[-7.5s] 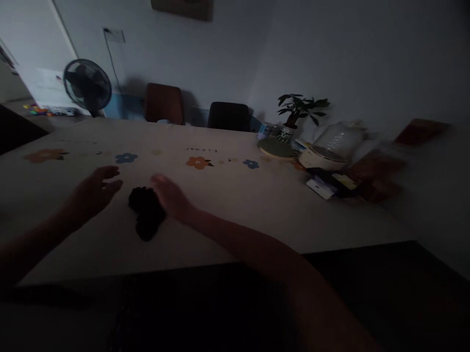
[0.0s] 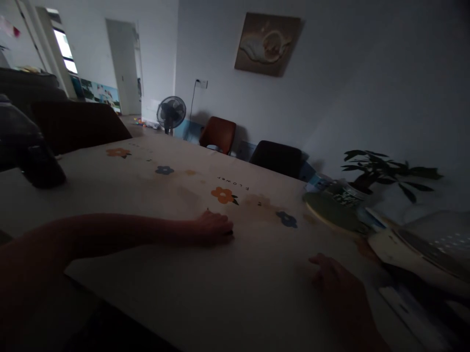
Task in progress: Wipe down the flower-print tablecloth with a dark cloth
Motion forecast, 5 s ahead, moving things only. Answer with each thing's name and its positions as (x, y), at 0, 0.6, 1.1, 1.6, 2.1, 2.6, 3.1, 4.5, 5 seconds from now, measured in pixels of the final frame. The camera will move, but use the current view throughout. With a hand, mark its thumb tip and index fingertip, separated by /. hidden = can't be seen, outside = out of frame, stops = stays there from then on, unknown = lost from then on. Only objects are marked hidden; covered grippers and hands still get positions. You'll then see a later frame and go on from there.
dark cloth: (226, 231) (259, 251) (292, 271) (279, 277) hidden hidden hidden (172, 202) (118, 170)
left hand: (231, 235)/(224, 230) (301, 289)/(303, 275) (314, 311)/(315, 298) (288, 289)/(273, 280) (290, 245)/(278, 248) (237, 265)/(224, 262) (228, 194)/(224, 195) (168, 209)/(176, 203) (123, 168)/(118, 166)
right hand: (318, 258)/(308, 263) (315, 257)/(306, 264) (349, 264)/(334, 269) (342, 261)/(329, 268) (345, 261)/(330, 267) (332, 259)/(318, 268) (333, 260)/(321, 271) (321, 273)/(309, 267) unknown

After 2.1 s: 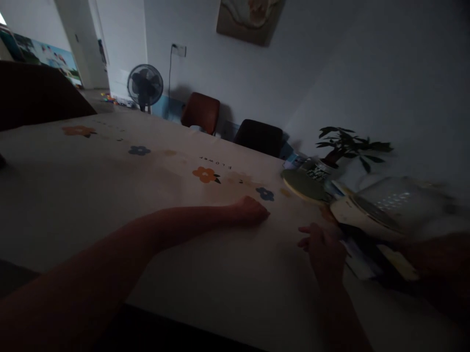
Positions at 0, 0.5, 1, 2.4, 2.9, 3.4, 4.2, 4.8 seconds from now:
dark cloth: hidden hidden hidden (151, 184) (83, 152) (169, 177) (264, 227) (136, 149)
left hand: (267, 215)/(257, 219) (219, 237)/(207, 235) (211, 173)/(207, 175) (147, 191)/(155, 185) (89, 149)/(83, 148) (170, 183)/(175, 174) (265, 240)/(270, 226) (142, 151)/(140, 147)
right hand: (311, 223)/(299, 230) (301, 222)/(290, 232) (302, 223)/(291, 233) (291, 235)/(282, 232) unknown

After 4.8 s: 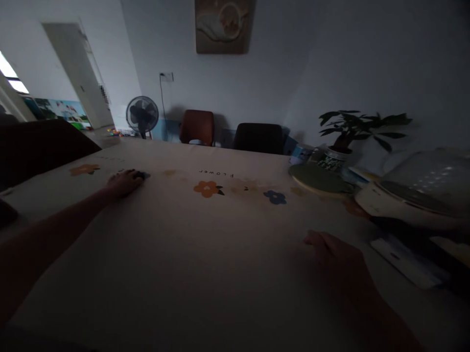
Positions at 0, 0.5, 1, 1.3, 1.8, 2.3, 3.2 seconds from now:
dark cloth: (136, 177) (126, 187) (205, 257) (295, 282) (318, 224) (286, 218) (123, 192)
left hand: (141, 178)/(140, 174) (132, 187)/(132, 181) (204, 286)/(217, 255) (307, 320)/(312, 284) (338, 240)/(328, 226) (297, 231)/(292, 217) (125, 198)/(128, 199)
right hand: (309, 233)/(306, 245) (306, 232)/(304, 245) (309, 231)/(304, 244) (348, 227)/(329, 237) (369, 229)/(343, 236) (357, 229)/(336, 237) (341, 229)/(325, 240)

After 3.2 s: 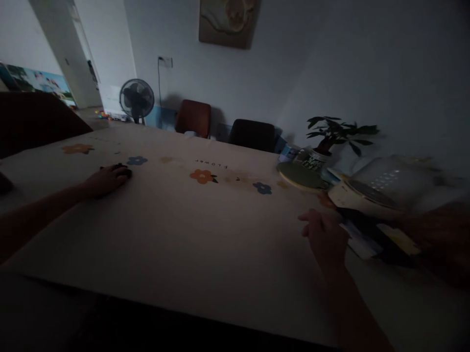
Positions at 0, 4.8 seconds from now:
dark cloth: (122, 173) (216, 209)
left hand: (124, 179)/(126, 180) (217, 223)/(223, 207)

